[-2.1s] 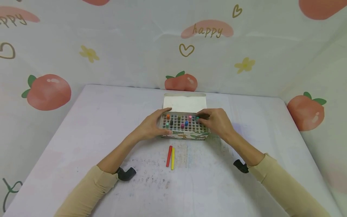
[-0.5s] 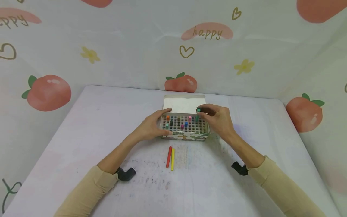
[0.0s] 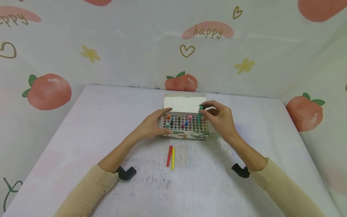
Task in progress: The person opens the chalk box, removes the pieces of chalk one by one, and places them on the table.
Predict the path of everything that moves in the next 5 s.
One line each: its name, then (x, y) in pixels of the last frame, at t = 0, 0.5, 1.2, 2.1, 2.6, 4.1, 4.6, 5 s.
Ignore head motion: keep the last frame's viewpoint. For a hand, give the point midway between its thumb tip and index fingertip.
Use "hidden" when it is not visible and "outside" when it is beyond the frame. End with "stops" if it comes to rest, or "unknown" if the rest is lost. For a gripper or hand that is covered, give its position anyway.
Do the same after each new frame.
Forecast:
teal green chalk stick: (200, 115) (196, 126) (190, 139) (181, 154) (179, 157) (176, 159) stops
right hand: (199, 110) (195, 120) (188, 132) (180, 146) (178, 149) (180, 145) (184, 138) (187, 128)

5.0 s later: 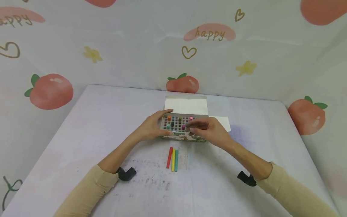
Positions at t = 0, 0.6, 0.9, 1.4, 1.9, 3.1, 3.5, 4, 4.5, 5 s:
light pink chalk stick: (191, 119) (191, 119) (191, 119) (191, 119) (191, 120) (190, 117) (192, 116) (190, 131) (188, 142) (184, 155)
right hand: (188, 129) (194, 118) (192, 117) (190, 119) (188, 121) (189, 115) (192, 112) (190, 123) (186, 136) (181, 147)

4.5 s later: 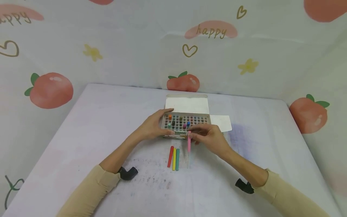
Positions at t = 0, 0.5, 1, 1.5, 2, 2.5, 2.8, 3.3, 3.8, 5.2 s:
light pink chalk stick: (189, 142) (185, 154) (183, 159) stops
right hand: (187, 135) (182, 146) (181, 151) (180, 152) (180, 151) (185, 142) (188, 138) (189, 129) (188, 123) (186, 125)

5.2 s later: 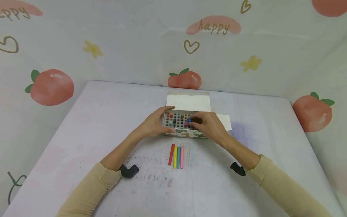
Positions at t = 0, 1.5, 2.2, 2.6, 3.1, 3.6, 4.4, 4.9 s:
blue chalk stick: (189, 121) (194, 122) (191, 139) (189, 147) (189, 151) (187, 156) (185, 157) (185, 158)
right hand: (187, 124) (192, 116) (189, 131) (186, 139) (186, 143) (186, 148) (185, 149) (185, 144)

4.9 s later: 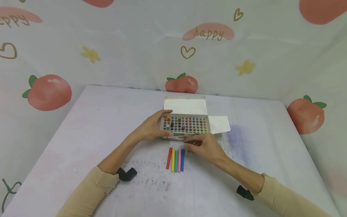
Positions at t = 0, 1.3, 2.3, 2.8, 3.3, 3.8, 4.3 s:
right hand: (183, 146) (185, 127) (182, 130) (181, 131) (181, 127) (183, 124) (186, 119)

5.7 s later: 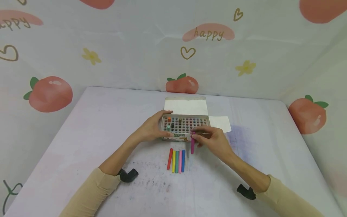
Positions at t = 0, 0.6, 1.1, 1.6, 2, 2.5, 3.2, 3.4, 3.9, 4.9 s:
magenta chalk stick: (192, 143) (191, 153) (190, 158) (187, 159) stops
right hand: (191, 136) (189, 145) (188, 150) (186, 152) (186, 152) (189, 152) (193, 138) (193, 132) (191, 126) (182, 121)

